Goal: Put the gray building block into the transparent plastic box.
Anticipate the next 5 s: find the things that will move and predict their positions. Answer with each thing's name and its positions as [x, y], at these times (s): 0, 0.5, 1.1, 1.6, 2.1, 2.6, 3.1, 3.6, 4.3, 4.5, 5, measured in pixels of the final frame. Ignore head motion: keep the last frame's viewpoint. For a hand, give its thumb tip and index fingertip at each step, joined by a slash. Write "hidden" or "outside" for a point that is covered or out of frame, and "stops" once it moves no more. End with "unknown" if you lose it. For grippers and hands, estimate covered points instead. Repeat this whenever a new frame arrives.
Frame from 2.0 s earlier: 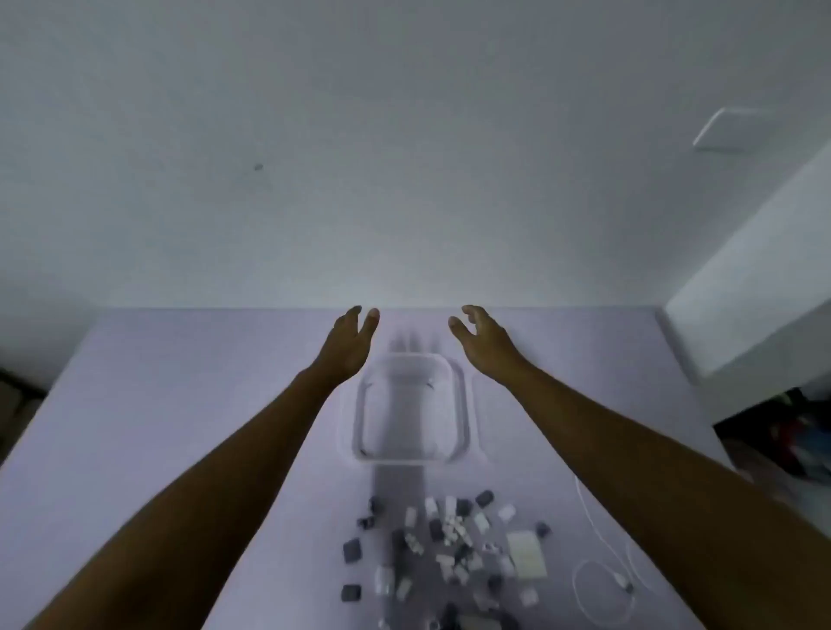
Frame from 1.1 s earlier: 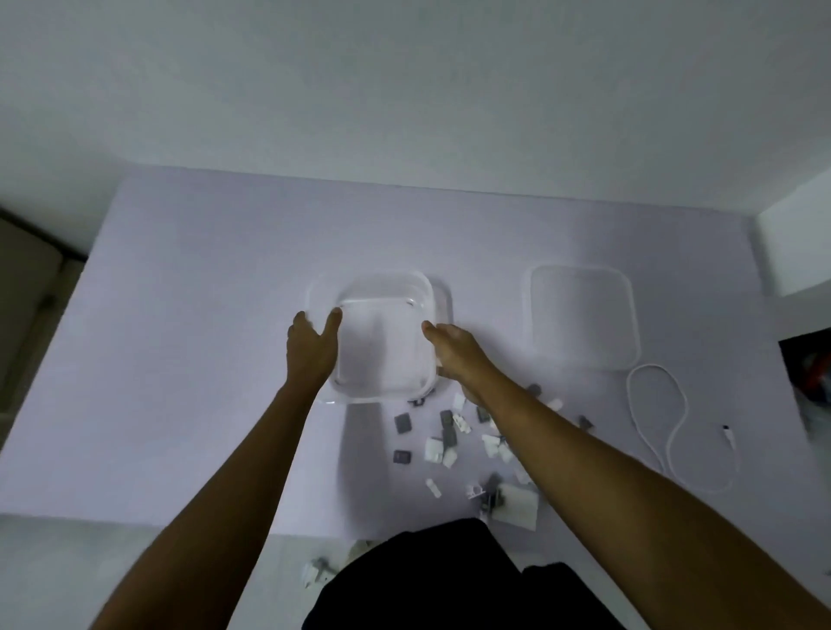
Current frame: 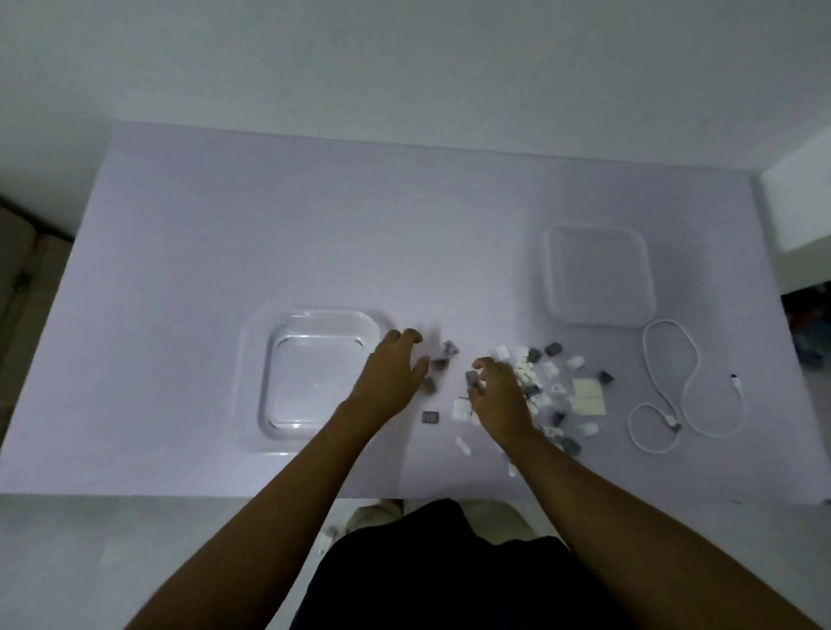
handful of gray building blocks: [439, 365] [436, 362] [450, 349] [462, 346] [465, 351] [458, 373] [463, 394] [469, 419] [386, 378] [363, 385] [296, 405]
handful of gray building blocks: [473, 379] [472, 383] [503, 372] [536, 365] [519, 372] [513, 366] [560, 403] [547, 442] [513, 399] [455, 358] [333, 372]
left hand: [426, 353]/[419, 336] [433, 384]/[428, 377] [460, 363]/[442, 354] [448, 344]/[443, 363] [467, 352]/[448, 349] [451, 380]/[446, 379] [442, 421]/[429, 419] [460, 414]/[443, 429] [379, 377]/[362, 397] [296, 401]/[289, 408] [266, 415]/[270, 416]
right hand: [471, 390]/[471, 372] [476, 393]/[473, 389] [505, 368]/[503, 359] [530, 360]/[530, 383] [511, 374]/[521, 370] [505, 361]/[513, 368] [559, 389]/[550, 403] [536, 435]/[540, 424] [496, 385]/[498, 392] [432, 347]/[433, 358] [322, 369]/[322, 379]

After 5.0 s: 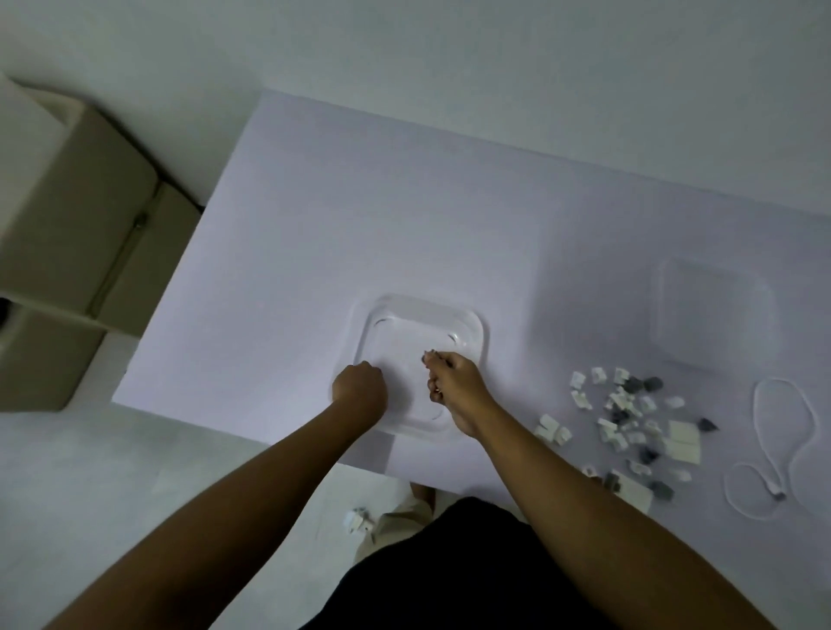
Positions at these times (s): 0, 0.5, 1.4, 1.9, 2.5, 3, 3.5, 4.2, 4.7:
handful of gray building blocks: [444, 386] [379, 390] [379, 390] hidden hidden hidden hidden hidden hidden
handful of gray building blocks: [435, 360] [396, 381] [410, 404] hidden hidden hidden hidden hidden hidden
handful of gray building blocks: hidden hidden hidden hidden [609, 485] [636, 470] [661, 456] [668, 450] [669, 449]
handful of gray building blocks: hidden hidden hidden hidden [620, 485] [695, 515] [674, 493] [731, 433] [734, 420]
left hand: [363, 387]/[363, 389] [351, 336]/[345, 337] [376, 353]/[390, 361] [538, 378]/[529, 364] [615, 484]/[605, 481] [635, 486]/[619, 476] [670, 456]/[657, 451] [674, 453]/[662, 443] [680, 439]/[691, 441]
right hand: [427, 355]/[422, 364] [386, 381]/[387, 387] [425, 402]/[417, 384] [581, 420]/[574, 407] [622, 502]/[619, 470] [702, 515]/[702, 509] [664, 492]/[671, 485] [733, 429]/[735, 440] [724, 417]/[718, 421]

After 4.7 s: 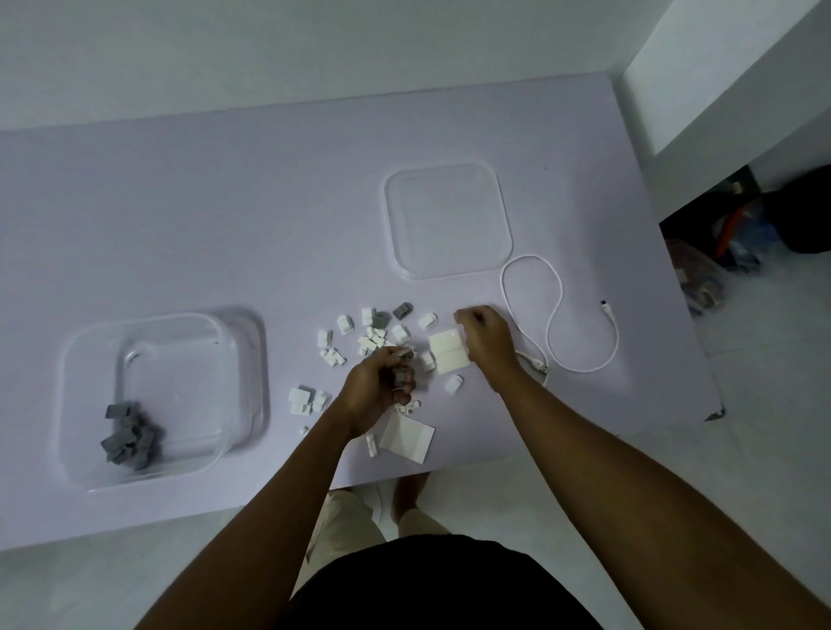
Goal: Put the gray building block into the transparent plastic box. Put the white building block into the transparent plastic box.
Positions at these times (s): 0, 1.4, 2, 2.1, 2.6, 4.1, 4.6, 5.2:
handful of gray building blocks: [392, 377] [370, 344] [285, 342] [234, 350] hidden hidden hidden hidden
handful of gray building blocks: [470, 317] [439, 317] [386, 318] [378, 309] [162, 335] [128, 442] hidden hidden
left hand: [400, 362]/[412, 360] [367, 345]/[358, 352] [278, 340]/[267, 361] [237, 346]/[227, 371] [106, 435]/[101, 426] [43, 397]/[67, 397] [239, 389]/[248, 368] [304, 396]/[308, 391]
right hand: [460, 318]/[458, 324] [441, 297]/[425, 306] [374, 320]/[386, 321] [371, 311]/[381, 317] [146, 343]/[171, 353] [153, 432]/[138, 421] [314, 405]/[305, 385] [353, 386]/[350, 378]

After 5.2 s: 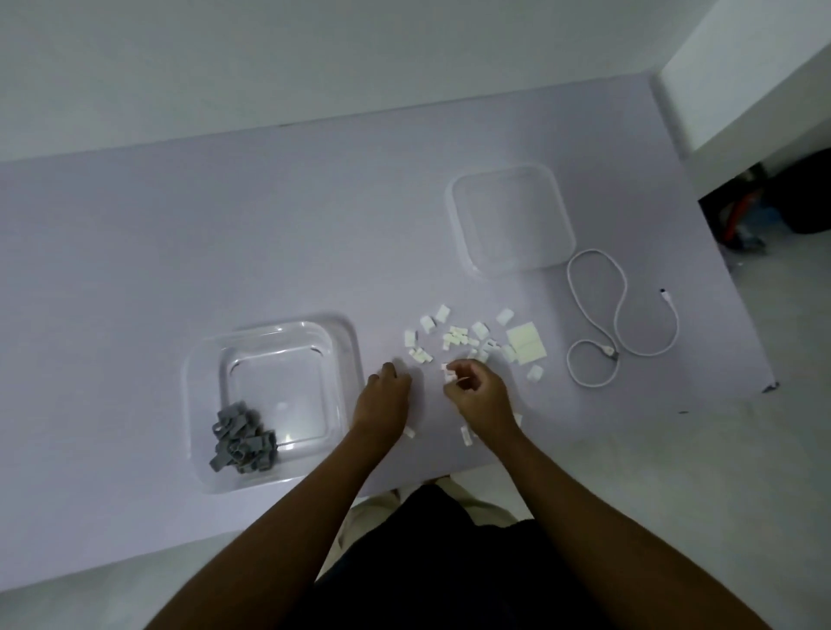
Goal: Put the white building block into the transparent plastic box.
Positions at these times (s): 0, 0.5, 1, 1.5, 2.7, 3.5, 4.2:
handful of white building blocks: hidden hidden [410, 333] [434, 349] [438, 369] [432, 353] [419, 337]
handful of white building blocks: [451, 375] [476, 365] [491, 365] [504, 349] [520, 354] [497, 353] [510, 323]
left hand: [402, 394]/[403, 389] [391, 355]/[396, 367] [413, 328]/[398, 330] [426, 338]/[440, 355] [454, 369]/[433, 364] [441, 353]/[428, 362] [421, 322]/[427, 333]
right hand: [457, 381]/[453, 373] [469, 377]/[480, 372] [488, 364]/[494, 368] [494, 360]/[493, 347] [517, 333]/[505, 350] [476, 344]/[484, 353] [492, 323]/[496, 323]

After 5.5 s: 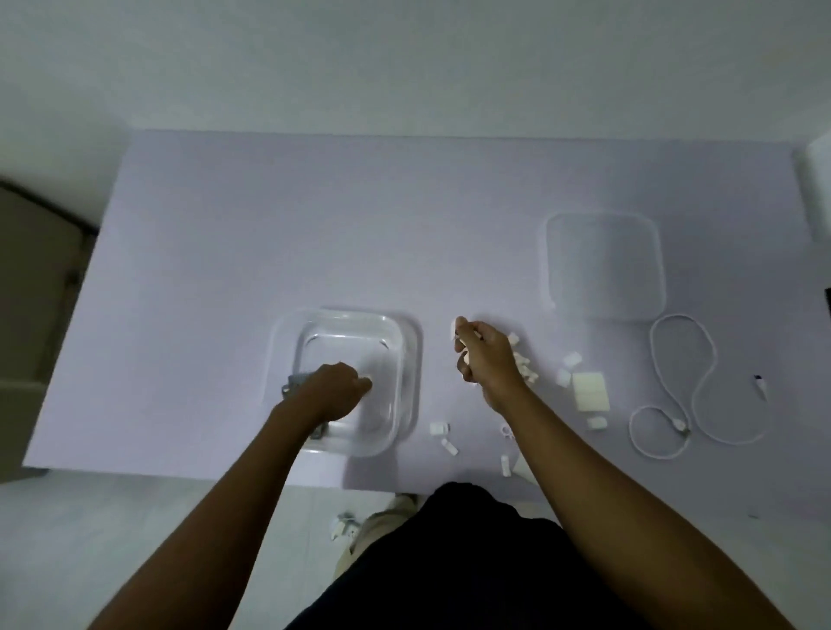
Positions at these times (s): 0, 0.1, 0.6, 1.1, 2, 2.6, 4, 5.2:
handful of white building blocks: [365, 381] [362, 402] [358, 425] hidden hidden hidden hidden hidden
handful of white building blocks: [461, 340] [444, 342] [370, 360] [348, 416] hidden hidden hidden hidden
handful of white building blocks: hidden hidden hidden hidden hidden [473, 395] [534, 341] [502, 329]
handful of white building blocks: hidden hidden hidden hidden hidden [550, 437] [604, 422] [577, 361]
left hand: [360, 379]/[350, 385] [361, 404]/[350, 411] [355, 430]/[351, 413] [278, 383]/[264, 366] [455, 427]/[458, 405] [478, 401]/[468, 394] [543, 343]/[529, 339] [507, 332]/[489, 348]
right hand: [460, 320]/[457, 341] [439, 322]/[436, 340] [363, 342]/[367, 365] [340, 405]/[358, 416] [501, 430]/[502, 408] [544, 445]/[543, 426] [590, 422]/[608, 427] [581, 367]/[581, 360]

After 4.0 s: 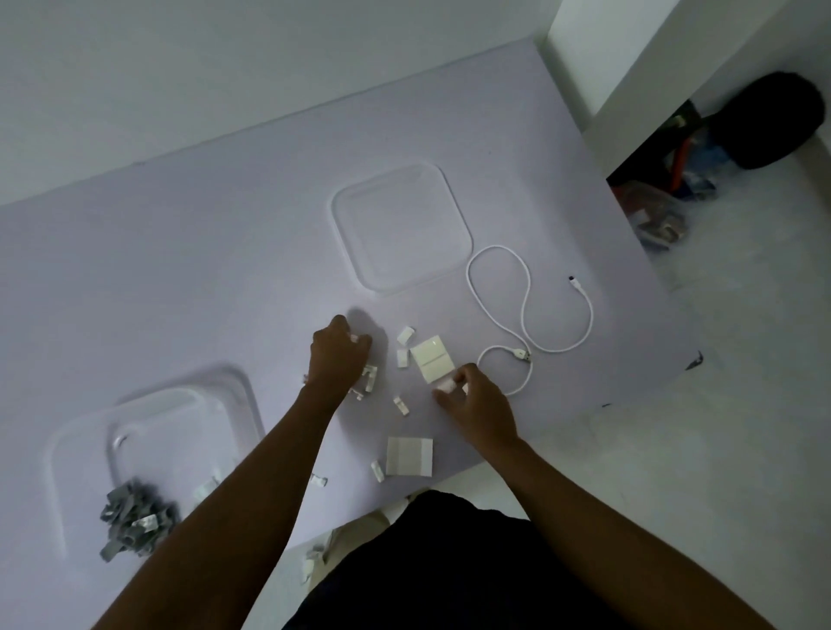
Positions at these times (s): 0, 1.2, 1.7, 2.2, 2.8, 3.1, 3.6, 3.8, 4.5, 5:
handful of white building blocks: [355, 338] [293, 352] [179, 482] [179, 524] hidden hidden hidden hidden hidden hidden
handful of white building blocks: [449, 386] [406, 337] [295, 403] [166, 465] [187, 524] [174, 532] hidden hidden hidden hidden
narrow white building blocks: [378, 470] [378, 470] [378, 470] hidden hidden hidden hidden [375, 466] [398, 419] [356, 367]
left hand: [364, 335]/[349, 337] [300, 352]/[286, 378] [191, 483]/[178, 505] [187, 525]/[188, 508] [41, 529]/[69, 520] [54, 507]/[44, 492] [292, 458]/[290, 447] [318, 494]/[319, 467] [296, 413]/[295, 423] [329, 384]/[303, 372]
right hand: [437, 392]/[456, 387] [413, 341]/[413, 333] [288, 389]/[284, 398] [174, 462]/[168, 470] [204, 521]/[202, 508] [178, 511]/[172, 501] [356, 470]/[359, 450] [364, 485]/[365, 459] [395, 407]/[385, 413] [340, 391]/[354, 344]

